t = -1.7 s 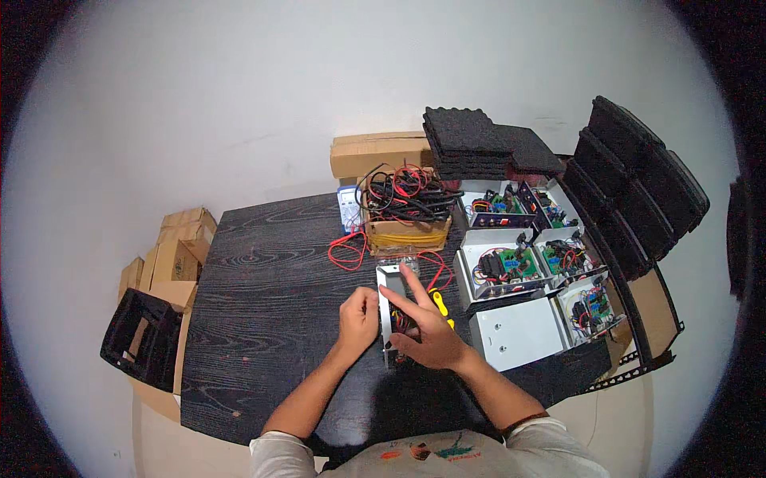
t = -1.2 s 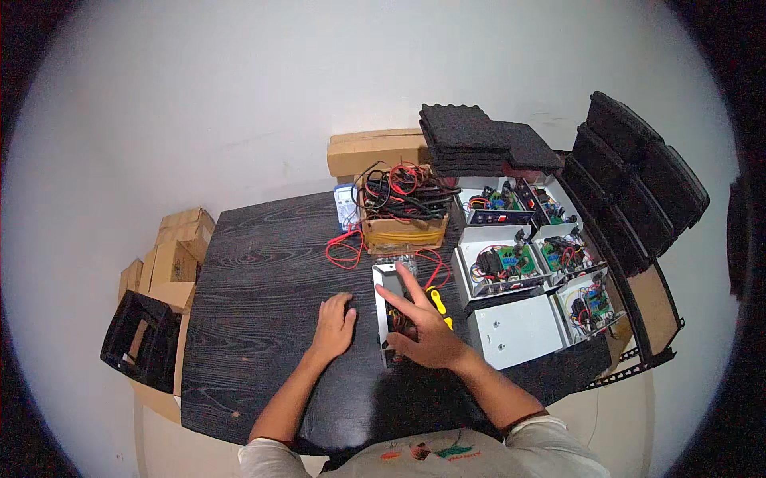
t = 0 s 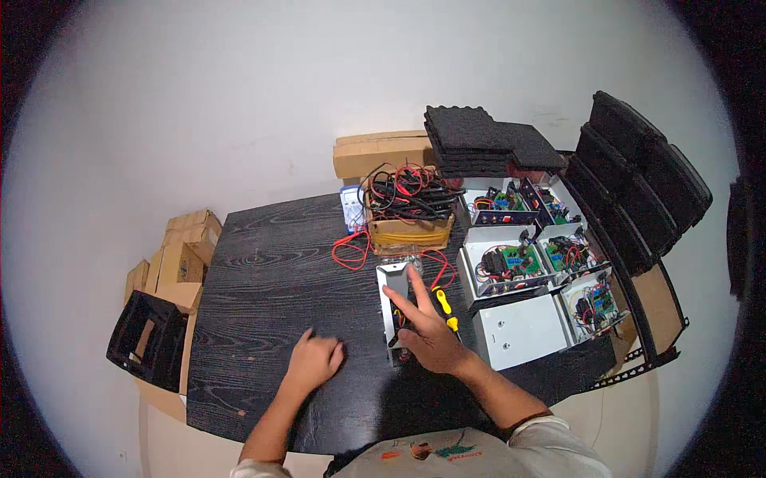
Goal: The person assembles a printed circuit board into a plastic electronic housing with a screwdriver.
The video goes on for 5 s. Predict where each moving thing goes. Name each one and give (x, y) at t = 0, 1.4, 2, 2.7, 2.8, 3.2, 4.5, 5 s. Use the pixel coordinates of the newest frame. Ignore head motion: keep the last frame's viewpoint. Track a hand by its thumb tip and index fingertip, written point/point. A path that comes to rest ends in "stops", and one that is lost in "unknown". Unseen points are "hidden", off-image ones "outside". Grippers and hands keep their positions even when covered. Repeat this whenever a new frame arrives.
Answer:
open white housing with green circuit board and wires: (397, 314) (399, 315) (399, 315) (399, 315) (399, 314) (399, 313) (388, 312) (366, 325)
left hand: (341, 346)/(334, 349) (382, 324)/(381, 326) (384, 329)/(384, 330) (384, 325)/(384, 331) (382, 326)/(382, 330) (376, 353)/(372, 325) (360, 264)/(384, 263) (338, 287)/(353, 278)
right hand: (398, 330)/(390, 287) (404, 329)/(394, 288) (403, 330)/(393, 289) (404, 331)/(393, 288) (404, 332)/(392, 288) (404, 333)/(392, 289) (393, 365)/(398, 301) (386, 371)/(383, 298)

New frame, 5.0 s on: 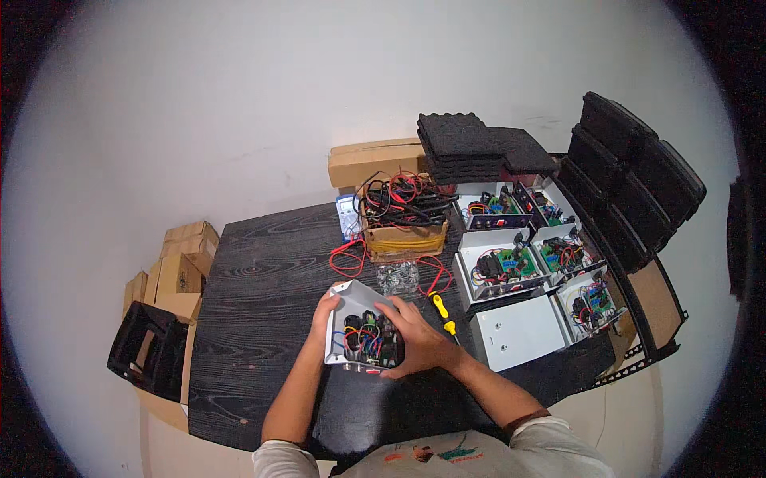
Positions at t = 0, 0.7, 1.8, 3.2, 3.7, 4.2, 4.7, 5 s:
open white housing with green circuit board and wires: (365, 330) (396, 338) stops
left hand: (336, 294)/(351, 284) (349, 318)/(350, 310) (351, 318)/(349, 309) (360, 323)/(361, 318) (369, 345)/(370, 332) (366, 354)/(374, 333) stops
right hand: (386, 375)/(381, 303) (390, 349)/(384, 315) (377, 327)/(374, 310) (369, 316)/(365, 312) (405, 251)/(405, 247) (386, 318)/(383, 311) (381, 349)/(390, 347) (382, 350)/(390, 348)

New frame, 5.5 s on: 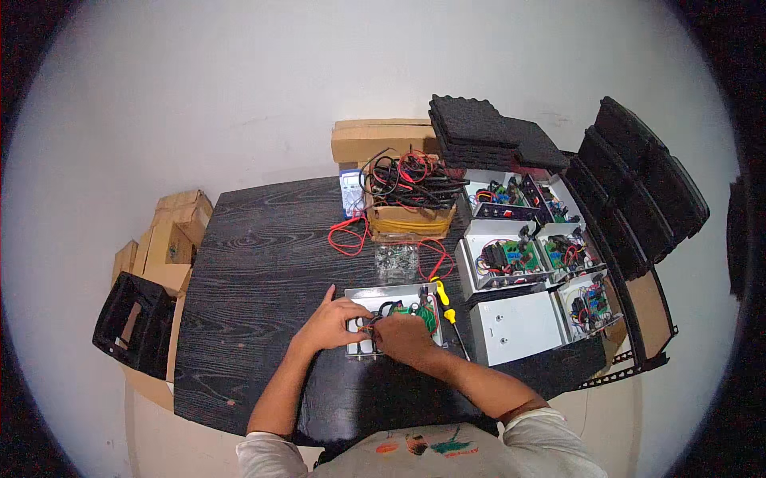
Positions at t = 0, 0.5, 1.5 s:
left hand: (364, 336)/(370, 317) (364, 337)/(369, 316) (370, 317)/(372, 311)
right hand: (378, 334)/(384, 334) (381, 336)/(385, 333) (384, 318)/(383, 315)

